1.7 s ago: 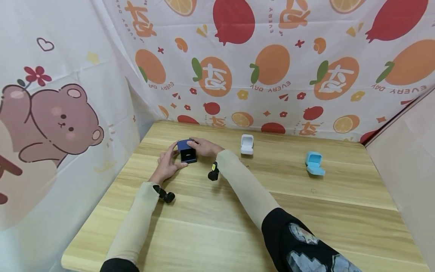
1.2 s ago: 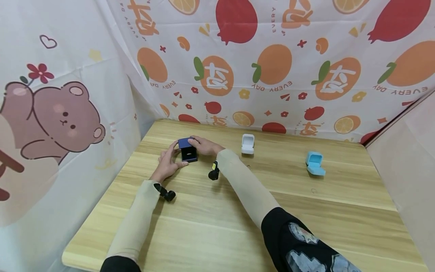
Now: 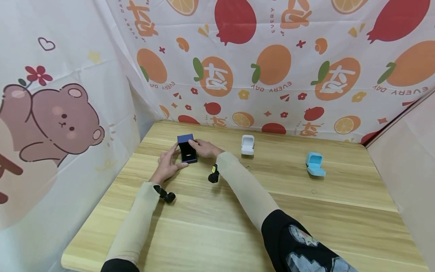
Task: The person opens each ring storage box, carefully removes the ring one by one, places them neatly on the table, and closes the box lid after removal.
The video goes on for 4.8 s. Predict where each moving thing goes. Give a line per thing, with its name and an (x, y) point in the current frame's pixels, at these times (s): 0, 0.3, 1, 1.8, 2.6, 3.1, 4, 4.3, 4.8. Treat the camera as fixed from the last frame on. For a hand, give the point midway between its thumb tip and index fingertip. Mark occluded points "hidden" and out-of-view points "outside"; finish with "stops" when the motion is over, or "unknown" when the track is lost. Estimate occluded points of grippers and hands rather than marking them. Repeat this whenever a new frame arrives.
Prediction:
right hand: (179, 140) (179, 141) (183, 139) (182, 136) (177, 140) (178, 144) (178, 152) (177, 153) (176, 155)

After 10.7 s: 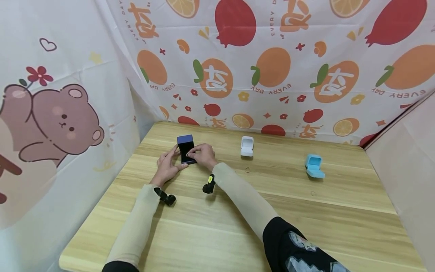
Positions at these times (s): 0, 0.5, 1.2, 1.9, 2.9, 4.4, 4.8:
small silver ring: (188, 155) (189, 155) (190, 154) (191, 154) (193, 157) (196, 165) (194, 167)
right hand: (176, 154) (177, 154) (180, 154) (180, 154) (182, 156) (183, 164) (183, 167)

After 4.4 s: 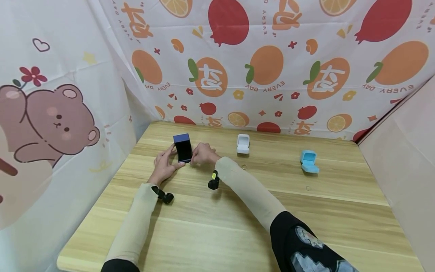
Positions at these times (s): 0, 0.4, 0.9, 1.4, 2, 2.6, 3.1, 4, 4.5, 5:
left hand: (166, 153) (166, 152) (166, 153) (166, 153) (166, 152) (167, 152) (166, 153) (166, 152) (160, 147) (154, 140)
right hand: (180, 163) (180, 166) (178, 167) (177, 168) (176, 168) (177, 167) (177, 166) (175, 157) (175, 153) (180, 144)

